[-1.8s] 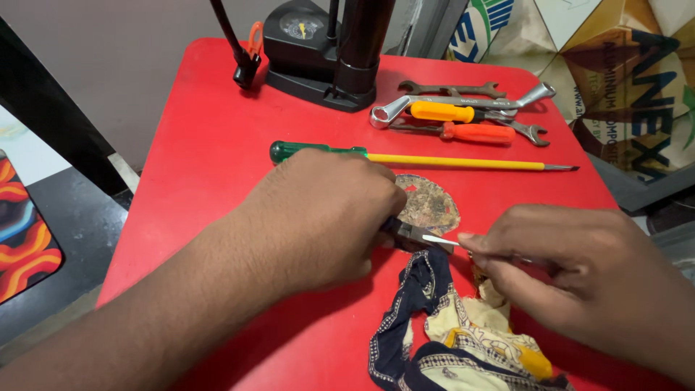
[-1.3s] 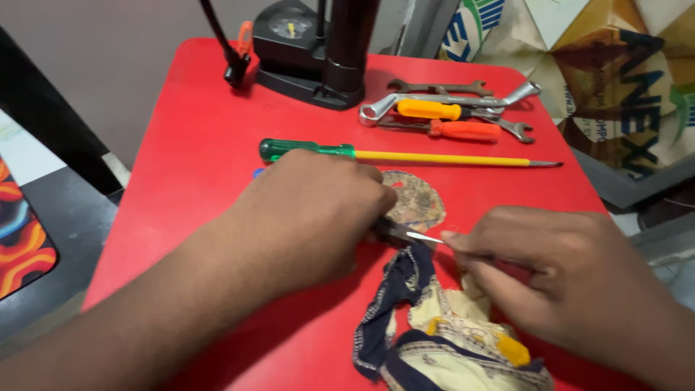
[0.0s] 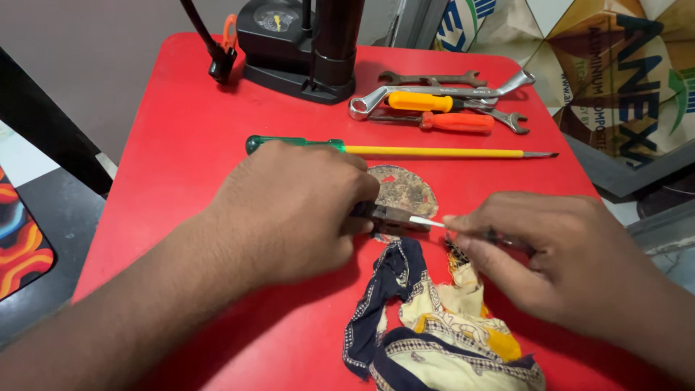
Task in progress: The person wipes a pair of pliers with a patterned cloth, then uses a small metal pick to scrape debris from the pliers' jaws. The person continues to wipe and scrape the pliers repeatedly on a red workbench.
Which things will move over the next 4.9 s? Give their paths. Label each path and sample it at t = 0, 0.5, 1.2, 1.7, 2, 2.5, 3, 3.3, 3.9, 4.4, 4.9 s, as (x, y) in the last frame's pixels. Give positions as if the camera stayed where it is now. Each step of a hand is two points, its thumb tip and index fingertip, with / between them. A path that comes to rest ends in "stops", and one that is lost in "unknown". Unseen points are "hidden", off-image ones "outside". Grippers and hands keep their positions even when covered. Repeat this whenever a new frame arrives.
blue-handled rusty pliers: (366, 213) (364, 216) (366, 208) (370, 208) (373, 208) (373, 209) (373, 209) (375, 210) (377, 210) (378, 211) (382, 212)
small black-handled metal pick: (480, 232) (480, 228) (462, 241) (467, 244) (468, 247) (467, 247) (460, 243) (470, 247) (467, 244) (462, 249) (488, 246)
left hand: (350, 233)/(340, 217) (333, 236)/(345, 203) (361, 229)/(353, 200) (368, 221)/(350, 203) (367, 223)/(353, 202) (363, 224)/(349, 206) (365, 224)/(350, 208) (365, 225)/(350, 207) (363, 224)/(350, 207) (363, 224)/(352, 207) (368, 225)/(357, 208)
right hand: (469, 247)/(453, 229) (461, 226)/(470, 236) (456, 250)/(444, 233) (458, 252)/(447, 234) (461, 256)/(448, 237) (461, 255)/(448, 237) (455, 254)/(440, 234) (463, 256)/(450, 238) (462, 254)/(451, 238) (455, 260)/(445, 246) (484, 250)/(473, 238)

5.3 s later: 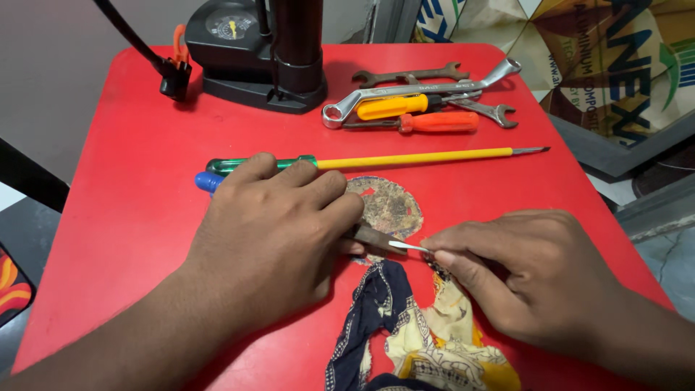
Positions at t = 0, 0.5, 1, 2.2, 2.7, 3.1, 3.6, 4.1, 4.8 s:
blue-handled rusty pliers: (357, 231) (359, 230) (358, 227) (359, 225) (358, 226) (359, 226) (358, 225) (356, 225) (339, 224)
small black-handled metal pick: (455, 256) (463, 257) (457, 251) (456, 247) (456, 254) (455, 252) (453, 253) (453, 247) (460, 238)
left hand: (344, 247)/(328, 231) (348, 243)/(334, 227) (344, 244)/(329, 224) (349, 238)/(330, 225) (351, 241)/(327, 227) (351, 240)/(332, 227) (348, 241)/(328, 225) (347, 237)/(327, 226) (347, 246)/(321, 200)
right hand: (448, 262)/(437, 251) (451, 261)/(441, 250) (445, 259)/(436, 244) (443, 258)/(440, 245) (441, 259)/(435, 246) (439, 261)/(432, 245) (437, 256)/(428, 241) (438, 256)/(429, 238) (453, 244)/(449, 221)

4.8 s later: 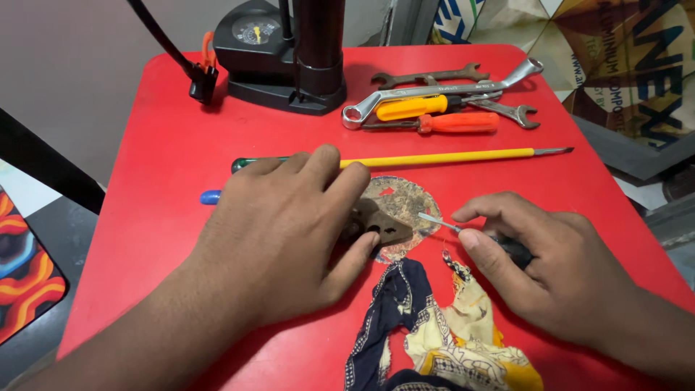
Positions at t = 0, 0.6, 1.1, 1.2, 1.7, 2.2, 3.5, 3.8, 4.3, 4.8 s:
blue-handled rusty pliers: (358, 220) (355, 244) (354, 249) (356, 250) (356, 247) (352, 247) (359, 244) (358, 246) (355, 248) (353, 249)
small black-handled metal pick: (478, 237) (473, 244) (465, 260) (465, 261) (471, 258) (448, 242) (459, 237) (462, 242) (451, 245) (444, 249)
left hand: (366, 242)/(341, 197) (365, 277)/(350, 234) (368, 278)/(356, 239) (365, 276)/(354, 239) (369, 277)/(366, 237) (364, 277)/(361, 238) (369, 277)/(356, 228) (366, 279)/(353, 223) (373, 278)/(355, 219) (366, 283)/(349, 233)
right hand: (470, 242)/(467, 219) (467, 249)/(461, 235) (460, 270)/(458, 257) (458, 271)/(455, 258) (463, 274)/(460, 259) (437, 256)/(437, 243) (445, 257)/(450, 239) (449, 258)/(450, 246) (438, 258)/(438, 246) (428, 264)/(431, 248)

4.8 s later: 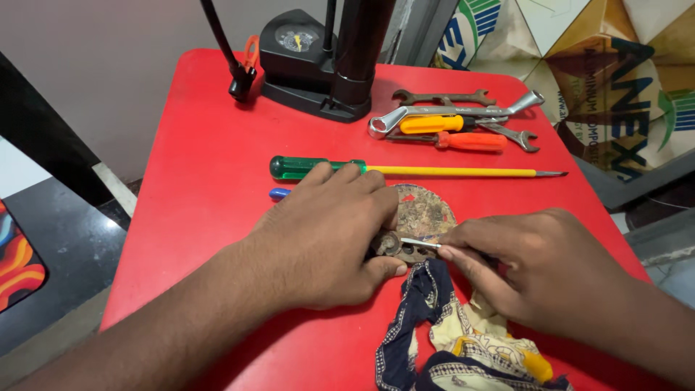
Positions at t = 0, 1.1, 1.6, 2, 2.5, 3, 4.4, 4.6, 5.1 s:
blue-handled rusty pliers: (387, 244) (389, 246) (387, 245) (386, 245) (386, 246) (384, 248) (368, 240) (373, 245) (385, 266)
small black-handled metal pick: (465, 252) (469, 251) (466, 255) (468, 250) (467, 249) (460, 263) (459, 236) (455, 237) (451, 250)
left hand: (399, 276)/(382, 229) (406, 281)/(388, 237) (403, 280)/(388, 233) (400, 280)/(381, 235) (398, 280)/(379, 240) (400, 282)/(381, 239) (383, 255)/(337, 196) (387, 260)/(352, 208) (396, 286)/(363, 225)
right hand: (449, 264)/(451, 250) (456, 266)/(458, 254) (455, 267)/(457, 256) (447, 261)/(451, 249) (451, 263)/(454, 255) (450, 271)/(454, 261) (448, 244)/(439, 220) (443, 244)/(423, 204) (458, 262)/(434, 246)

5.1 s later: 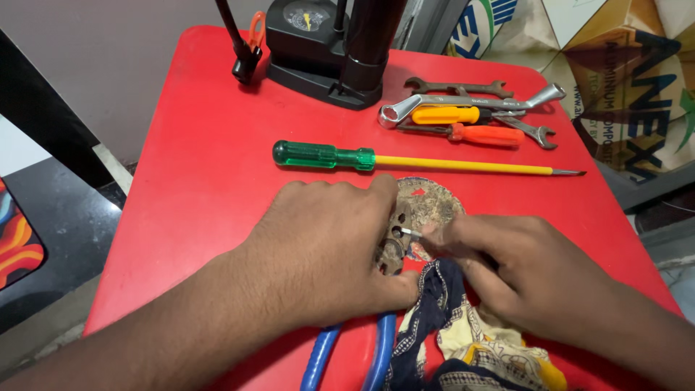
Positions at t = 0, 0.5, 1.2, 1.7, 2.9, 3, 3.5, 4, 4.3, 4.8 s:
small black-handled metal pick: (456, 249) (462, 235) (462, 232) (456, 244) (450, 235) (443, 252) (443, 262) (448, 252) (454, 261) (453, 255)
left hand: (398, 284)/(365, 221) (396, 287)/(364, 224) (387, 300)/(365, 237) (391, 298)/(367, 231) (387, 298)/(363, 232) (391, 300)/(366, 230) (397, 306)/(365, 229) (393, 301)/(367, 231) (390, 295)/(399, 197) (392, 291)/(392, 211)
right hand: (463, 261)/(439, 244) (454, 246)/(436, 236) (449, 238)/(434, 221) (452, 252)/(431, 229) (449, 248)/(418, 227) (454, 258)/(422, 236) (450, 265)/(418, 245) (442, 261)/(428, 250) (450, 272)/(425, 256) (450, 263)/(432, 249)

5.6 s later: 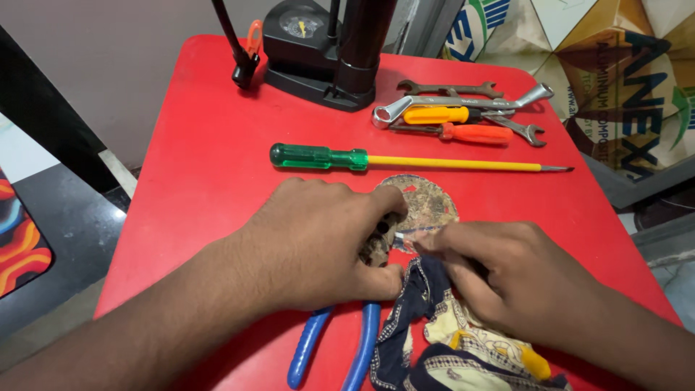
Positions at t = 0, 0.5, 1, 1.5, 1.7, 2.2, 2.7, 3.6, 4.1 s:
blue-handled rusty pliers: (374, 256) (374, 259) (372, 257) (371, 256) (371, 251) (372, 257) (374, 257) (371, 240) (381, 251)
small black-handled metal pick: (447, 254) (447, 257) (446, 256) (443, 244) (447, 235) (450, 232) (458, 226) (459, 220) (485, 209)
left hand: (385, 282)/(380, 213) (390, 289)/(385, 214) (388, 287)/(384, 214) (408, 284)/(390, 187) (407, 277)/(386, 189) (420, 294)/(397, 183) (402, 296)/(397, 184) (427, 239)/(400, 188) (434, 276)/(397, 175)
right hand: (451, 263)/(434, 249) (447, 263)/(425, 246) (444, 259)/(425, 246) (439, 251)/(430, 235) (438, 243)/(433, 225) (441, 241)/(441, 226) (429, 247)/(445, 230) (436, 238)/(445, 220) (458, 209)/(447, 188)

